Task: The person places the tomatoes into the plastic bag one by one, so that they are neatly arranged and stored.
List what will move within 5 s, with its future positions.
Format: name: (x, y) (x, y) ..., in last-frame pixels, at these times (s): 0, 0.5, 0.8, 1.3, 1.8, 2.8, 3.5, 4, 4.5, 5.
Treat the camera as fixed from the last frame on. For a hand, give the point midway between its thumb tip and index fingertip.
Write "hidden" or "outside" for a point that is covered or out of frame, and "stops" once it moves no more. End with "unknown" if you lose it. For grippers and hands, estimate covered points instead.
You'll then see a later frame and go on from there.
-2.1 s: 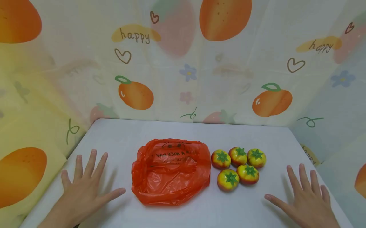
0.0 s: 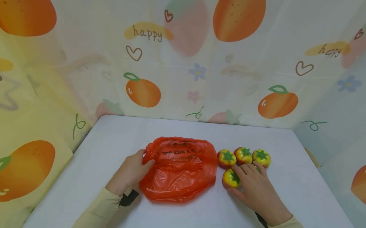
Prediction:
yellow-red tomato: (232, 179) (230, 174) (229, 160) (186, 152) (169, 153) (165, 155) stops
right hand: (227, 180) (224, 175) (222, 162) (181, 153) (163, 154) (159, 156) (159, 157) (174, 152) (230, 161) (244, 172)

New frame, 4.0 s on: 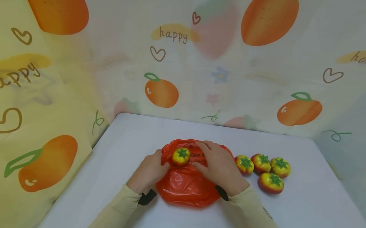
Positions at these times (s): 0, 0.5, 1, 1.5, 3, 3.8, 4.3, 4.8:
yellow-red tomato: (271, 183) (271, 183) (273, 181) (272, 181) (226, 147) (202, 152) (200, 154) (200, 156)
right hand: (191, 154) (250, 167) (263, 179) (262, 180) (217, 148) (195, 152) (194, 155) (194, 156)

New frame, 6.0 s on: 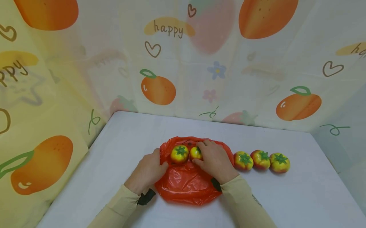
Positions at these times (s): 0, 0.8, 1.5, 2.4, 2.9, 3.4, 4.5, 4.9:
yellow-red tomato: (280, 163) (280, 163) (280, 163) (280, 161) (280, 160) (284, 159) (267, 152) (240, 147)
right hand: (191, 153) (191, 153) (235, 149) (271, 158) (272, 159) (274, 157) (259, 152) (233, 146)

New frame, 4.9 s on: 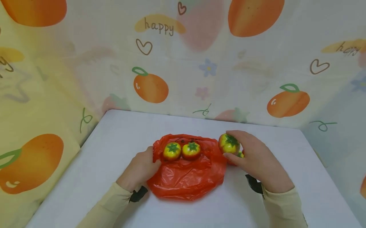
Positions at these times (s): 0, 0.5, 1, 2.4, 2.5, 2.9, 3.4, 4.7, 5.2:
yellow-red tomato: (229, 144) (192, 151) (178, 160) (167, 174) stops
right hand: (222, 144) (185, 152) (171, 161) (160, 174) (159, 174) (159, 174) (191, 160) (242, 150) (242, 152)

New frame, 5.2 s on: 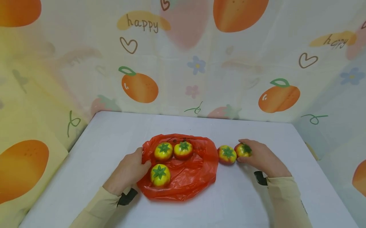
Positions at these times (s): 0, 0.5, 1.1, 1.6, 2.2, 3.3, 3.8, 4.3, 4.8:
yellow-red tomato: (243, 151) (246, 150) (248, 147) (238, 143) (211, 146) (180, 172) stops
right hand: (234, 150) (237, 149) (239, 144) (228, 141) (201, 144) (171, 173) stops

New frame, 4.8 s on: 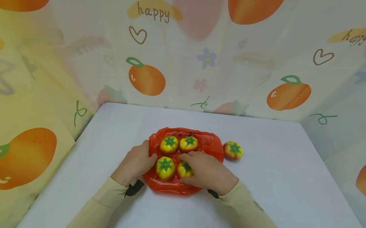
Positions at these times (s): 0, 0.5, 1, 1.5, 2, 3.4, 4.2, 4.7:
yellow-red tomato: (233, 151) (233, 151) (233, 151) (232, 149) (232, 149) (211, 140) (202, 154) (202, 156)
right hand: (177, 169) (205, 146) (224, 140) (223, 146) (223, 147) (201, 138) (192, 154) (193, 156)

